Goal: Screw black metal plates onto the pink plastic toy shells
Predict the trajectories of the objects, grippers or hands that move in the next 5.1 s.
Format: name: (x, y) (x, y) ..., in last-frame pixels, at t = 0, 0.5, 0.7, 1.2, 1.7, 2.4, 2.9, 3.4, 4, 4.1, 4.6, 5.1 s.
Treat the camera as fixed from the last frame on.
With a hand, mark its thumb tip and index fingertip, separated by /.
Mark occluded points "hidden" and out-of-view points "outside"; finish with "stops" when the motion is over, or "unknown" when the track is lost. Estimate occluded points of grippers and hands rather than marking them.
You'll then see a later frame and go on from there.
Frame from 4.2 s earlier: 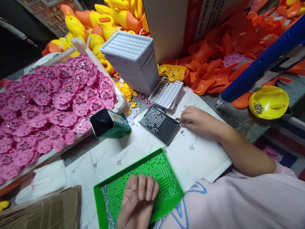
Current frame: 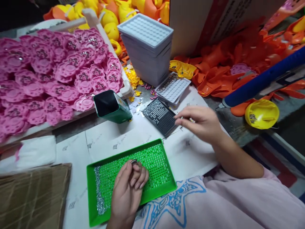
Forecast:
small magnet with clinging screws: (181, 120) (182, 108) (182, 111) (179, 116) (179, 114) (187, 104) (194, 106) (200, 108) (195, 119) (196, 120) (204, 125) (208, 117)
left hand: (131, 160)/(137, 170) (135, 159)/(136, 170) stops
right hand: (173, 121)/(173, 121) (182, 110)/(176, 108) (182, 113)/(177, 112) (179, 116)/(174, 117) (179, 116)/(174, 117) (188, 105)/(184, 104) (194, 108)/(191, 107) (202, 110)/(198, 110) (197, 122)/(194, 121) (196, 123)/(194, 122) (199, 126)/(201, 126) (209, 120)/(204, 112)

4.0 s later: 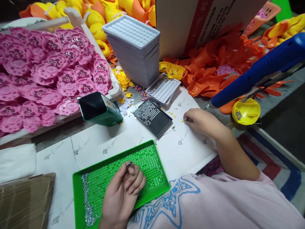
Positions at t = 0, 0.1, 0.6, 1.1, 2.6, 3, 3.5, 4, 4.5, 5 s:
small magnet with clinging screws: (187, 119) (187, 120) (195, 124) (199, 117) (201, 120) (201, 124) (208, 115) (229, 111) (219, 114) (216, 114)
right hand: (189, 121)/(186, 121) (188, 123)/(186, 122) (190, 125)/(192, 126) (200, 119)/(195, 112) (203, 124)/(200, 124) (201, 126)/(201, 125) (208, 118)/(205, 115) (228, 114)/(226, 111) (219, 115)/(215, 115) (217, 115)/(213, 114)

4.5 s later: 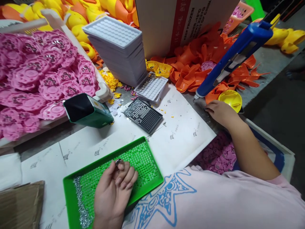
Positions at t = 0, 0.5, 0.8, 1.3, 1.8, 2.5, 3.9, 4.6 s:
metal screwdriver bit: (118, 162) (118, 162) (118, 162) (118, 162) (116, 163) (116, 164) (114, 161) (117, 133)
small magnet with clinging screws: (206, 108) (203, 108) (203, 115) (210, 119) (197, 112) (177, 101) (145, 121) (147, 116)
left hand: (117, 162)/(119, 170) (118, 162)/(119, 170) (119, 162)/(120, 171) (119, 163)/(119, 170) (118, 163)/(119, 171) (116, 162)/(119, 172) (115, 168)/(117, 162) (120, 138)/(120, 136)
right hand: (206, 109)/(204, 109) (204, 109)/(201, 108) (205, 115)/(201, 114) (210, 118)/(207, 118) (198, 112)/(194, 111) (174, 101)/(176, 99) (145, 120)/(144, 115) (149, 115)/(148, 111)

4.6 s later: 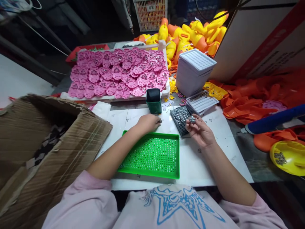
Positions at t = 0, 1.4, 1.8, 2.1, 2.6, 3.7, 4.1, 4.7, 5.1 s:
small magnet with clinging screws: (192, 119) (162, 132) (158, 141) (155, 143) (156, 142) (155, 143) (155, 144) (155, 147) (155, 150)
left hand: (160, 125)/(159, 124) (156, 131)/(164, 145) (156, 139)/(156, 152) (156, 144)/(154, 155) (159, 146)/(157, 150) (156, 145)/(154, 154) (156, 146)/(150, 156) (156, 148)/(155, 158) (156, 151)/(153, 161)
right hand: (194, 119)/(194, 116) (164, 138)/(169, 130) (161, 147)/(159, 140) (159, 148)/(154, 143) (159, 146)/(153, 141) (158, 147)/(154, 143) (157, 148)/(153, 143) (158, 149)/(154, 149) (159, 149)/(155, 151)

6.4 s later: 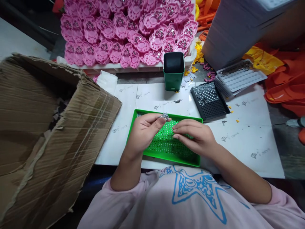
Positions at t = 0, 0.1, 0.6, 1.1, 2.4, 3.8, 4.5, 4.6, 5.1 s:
small magnet with clinging screws: (165, 116) (169, 120) (178, 138) (177, 142) (175, 137) (178, 131) (175, 131) (175, 132) (173, 135)
left hand: (167, 118)/(169, 122) (170, 122)/(170, 128) (181, 141)/(173, 151) (179, 146)/(173, 153) (180, 141)/(175, 141) (173, 137)/(167, 144) (174, 133)/(174, 135) (176, 134)/(175, 137) (177, 139)/(165, 146)
right hand: (175, 137)/(174, 135) (178, 134)/(178, 132) (176, 149)/(175, 138) (180, 143)/(179, 145) (179, 141)/(176, 137) (179, 134)/(177, 132) (178, 134)/(175, 131) (177, 135)/(175, 132) (177, 140)/(174, 137)

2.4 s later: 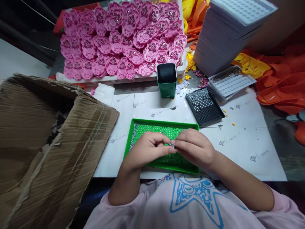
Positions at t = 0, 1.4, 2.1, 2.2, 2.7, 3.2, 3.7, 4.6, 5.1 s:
small magnet with clinging screws: (172, 145) (174, 139) (172, 139) (172, 140) (169, 144) (169, 145) (169, 147) (172, 137) (182, 133)
left hand: (177, 149)/(172, 149) (170, 145)/(165, 153) (170, 142)/(171, 142) (172, 143)/(172, 145) (174, 147)/(163, 154) (172, 150)/(167, 157) (171, 144)/(166, 151) (178, 147)/(170, 144) (140, 115)/(162, 124)
right hand: (175, 149)/(171, 145) (175, 142)/(173, 140) (174, 142)/(172, 139) (174, 143)/(171, 141) (174, 148)/(171, 146) (174, 151)/(170, 148) (174, 151)/(169, 146) (174, 142)/(173, 141) (182, 136)/(182, 137)

